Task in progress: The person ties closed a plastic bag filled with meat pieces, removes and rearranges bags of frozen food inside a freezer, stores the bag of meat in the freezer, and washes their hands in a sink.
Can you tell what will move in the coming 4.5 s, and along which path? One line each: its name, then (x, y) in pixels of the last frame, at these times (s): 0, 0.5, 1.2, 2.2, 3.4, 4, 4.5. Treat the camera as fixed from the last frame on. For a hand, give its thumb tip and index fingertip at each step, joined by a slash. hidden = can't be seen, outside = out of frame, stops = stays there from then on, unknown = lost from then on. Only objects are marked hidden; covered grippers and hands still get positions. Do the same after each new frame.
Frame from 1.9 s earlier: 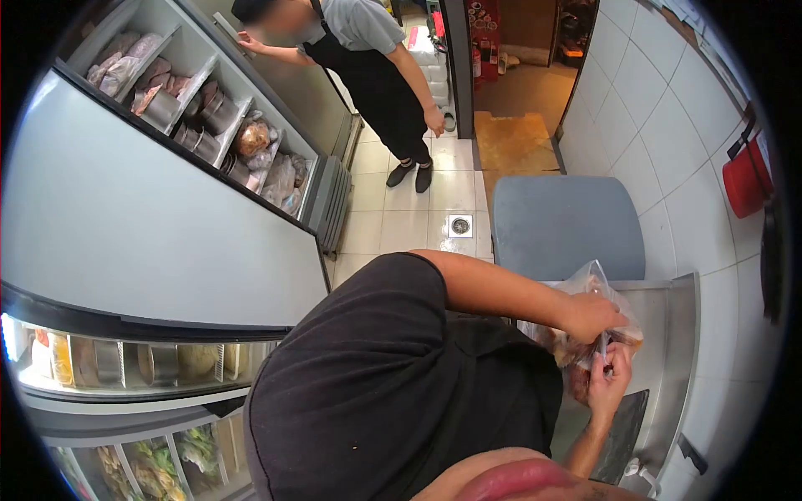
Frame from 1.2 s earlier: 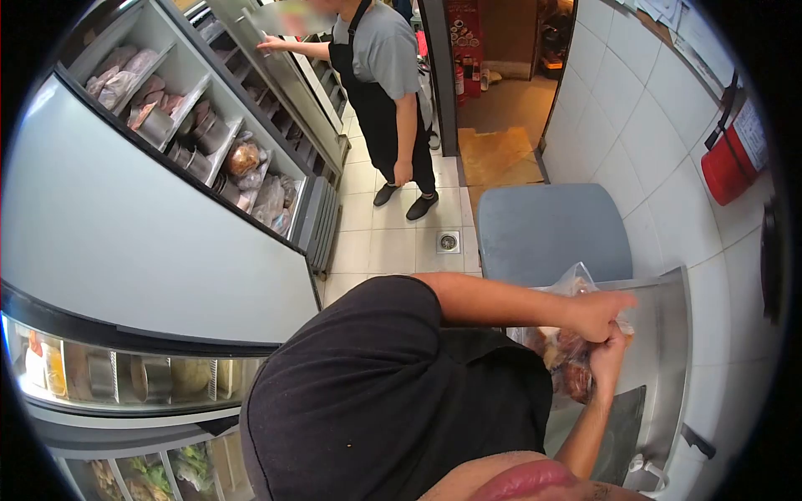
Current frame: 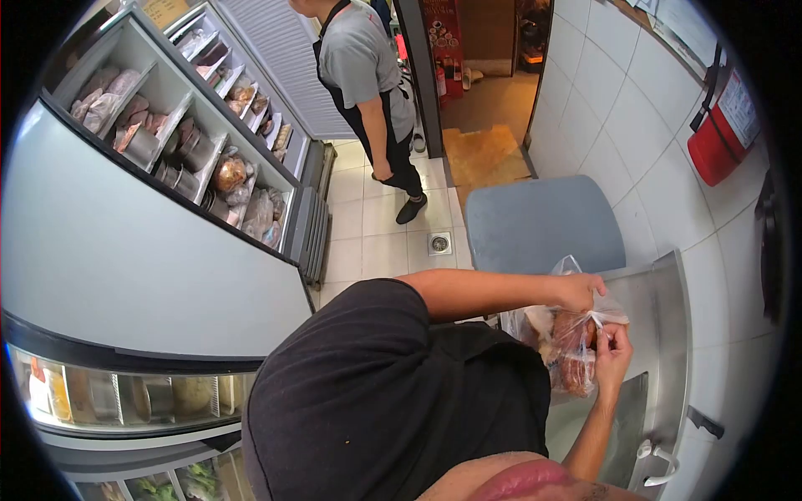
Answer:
left hand: (584, 309)/(599, 296) (585, 304)/(597, 287) (589, 311)/(613, 277) (586, 299)/(604, 275) (581, 305)/(591, 285) stops
right hand: (602, 330)/(603, 332) (586, 355)/(588, 353) (607, 299)/(605, 301) (595, 304)/(591, 305) (590, 307)/(593, 309) (598, 314)/(600, 310) (592, 312)/(594, 305)

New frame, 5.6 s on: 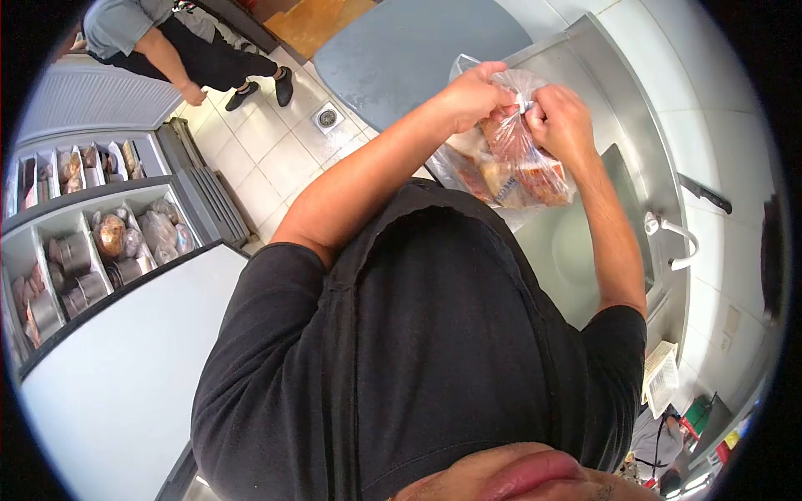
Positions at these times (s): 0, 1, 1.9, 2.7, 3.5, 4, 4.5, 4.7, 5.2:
left hand: (513, 100)/(504, 71) (509, 105)/(509, 71) (509, 108)/(519, 86) (504, 100)/(511, 79) (514, 112)/(511, 56) (511, 96)/(516, 60) (507, 95)/(512, 60) (505, 99)/(509, 62) (504, 102)/(503, 70)
right hand: (537, 107)/(543, 105) (533, 98)/(527, 88) (539, 91)/(542, 92) (549, 134)/(552, 130) (515, 93)/(515, 100) (524, 83)/(524, 87) (519, 90)/(519, 90) (522, 101)/(518, 98) (520, 107)/(523, 105)

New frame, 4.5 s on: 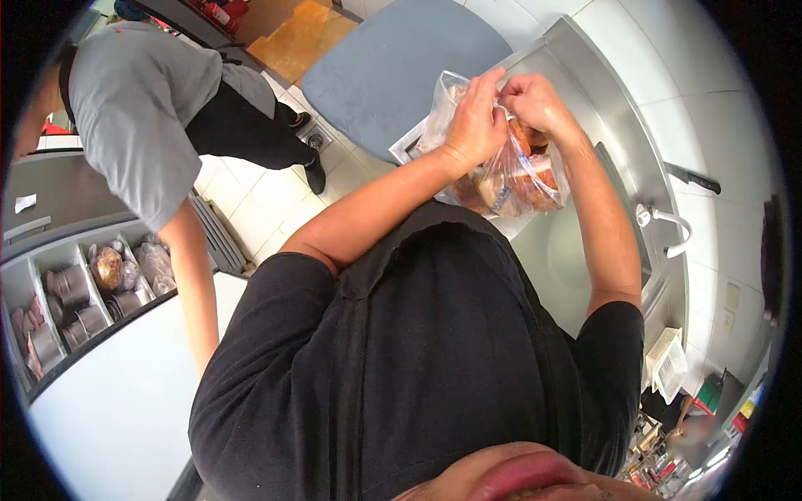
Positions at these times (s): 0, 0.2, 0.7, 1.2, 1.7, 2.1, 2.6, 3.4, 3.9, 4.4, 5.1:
left hand: (496, 108)/(499, 72) (494, 111)/(495, 75) (493, 114)/(489, 82) (496, 109)/(490, 85) (498, 110)/(498, 94) (500, 115)/(500, 89) (500, 116)/(495, 82) (498, 123)/(499, 83) (501, 119)/(514, 100) (500, 111)/(500, 90) (506, 118)/(508, 73)
right hand: (507, 101)/(506, 101) (511, 112)/(507, 109) (509, 118)/(512, 116) (507, 115)/(513, 114) (516, 109)/(517, 104) (518, 113)/(517, 103) (515, 118)/(512, 99) (545, 120)/(539, 119) (550, 114)/(549, 103) (534, 156)/(535, 152) (505, 100)/(505, 106)

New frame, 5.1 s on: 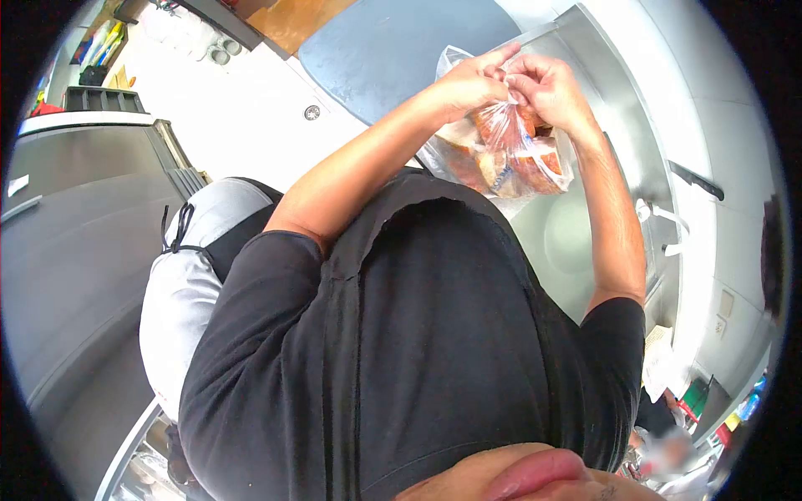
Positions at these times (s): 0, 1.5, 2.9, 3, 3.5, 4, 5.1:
left hand: (512, 96)/(517, 51) (497, 93)/(494, 50) (508, 90)/(502, 62) (510, 90)/(502, 61) (510, 101)/(513, 71) (507, 95)/(512, 91) (507, 101)/(515, 89)
right hand: (513, 78)/(512, 84) (514, 98)/(512, 95) (515, 106)/(518, 100) (518, 103)/(524, 99) (532, 105)/(530, 99) (528, 99)/(523, 92) (539, 86)/(546, 86)

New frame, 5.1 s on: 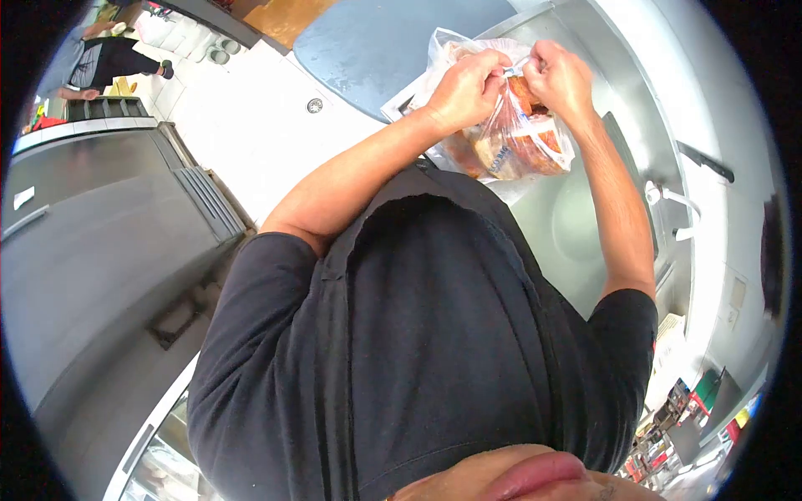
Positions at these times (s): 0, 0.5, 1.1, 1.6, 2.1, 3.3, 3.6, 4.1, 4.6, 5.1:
clear plastic bag of meat pieces: (509, 123) (517, 120) (491, 128) stops
gray upright freezer door: (98, 269) (98, 269) (98, 269) (98, 269) (98, 269) (98, 269) (98, 269) (75, 291) (67, 245) (67, 230)
left hand: (499, 78)/(506, 65) (480, 88)/(491, 71) (372, 156)/(368, 137) (356, 167)/(351, 158) (266, 168)/(268, 168) (43, 192)/(40, 198) (31, 196)/(27, 211) (28, 196)/(28, 211) (30, 186)/(31, 186) (35, 185)/(33, 196)
right hand: (532, 61)/(539, 60) (568, 65)/(562, 63) (537, 208)/(540, 203) (630, 143)/(638, 140) (529, 41)/(541, 23) (164, 35)/(165, 32) (181, 37)/(185, 33) (161, 48)/(163, 48) (158, 57)/(160, 57) (98, 132)/(101, 136)

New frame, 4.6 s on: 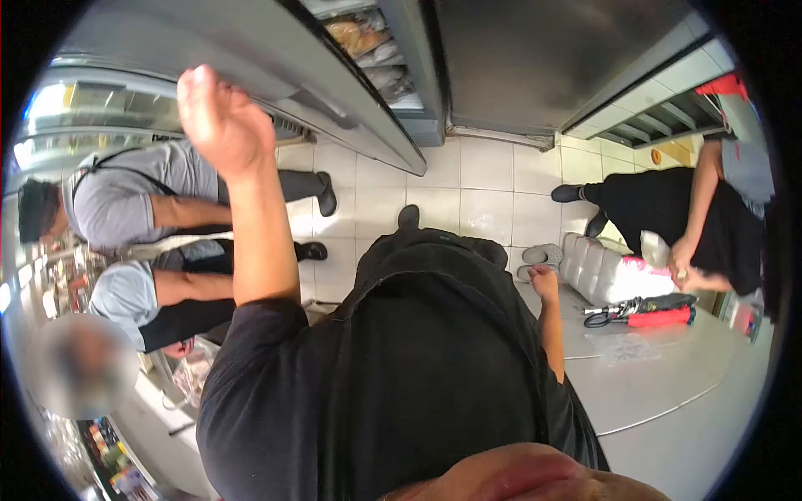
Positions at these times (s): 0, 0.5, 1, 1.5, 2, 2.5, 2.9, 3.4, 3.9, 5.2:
gray upright freezer door: (238, 50) (171, 164) (166, 199) (169, 193) (180, 201) (204, 237) (246, 155) hidden hidden hidden
translucent bag of pale frozen food: (386, 79) (386, 79) (386, 79) (386, 79) (386, 79) (386, 79) (386, 79) (373, 77) (365, 76) (367, 90)
left hand: (194, 78)/(205, 71) (127, 252)/(123, 221) (128, 276)/(125, 257) (125, 283)/(123, 268) (130, 282)/(131, 270) (144, 265)/(147, 256) (162, 257)/(166, 249) (239, 250)/(250, 245) (308, 232)/(320, 230) (340, 209)/(350, 208)
right hand: (532, 269)/(533, 267) (448, 157)/(446, 151) (381, 157)/(386, 151) (395, 137)/(399, 132) (416, 135)/(419, 129) (391, 116)/(392, 104) (372, 86)/(389, 67) (383, 75)/(394, 70) (376, 84)/(380, 83) (372, 73)/(371, 73)

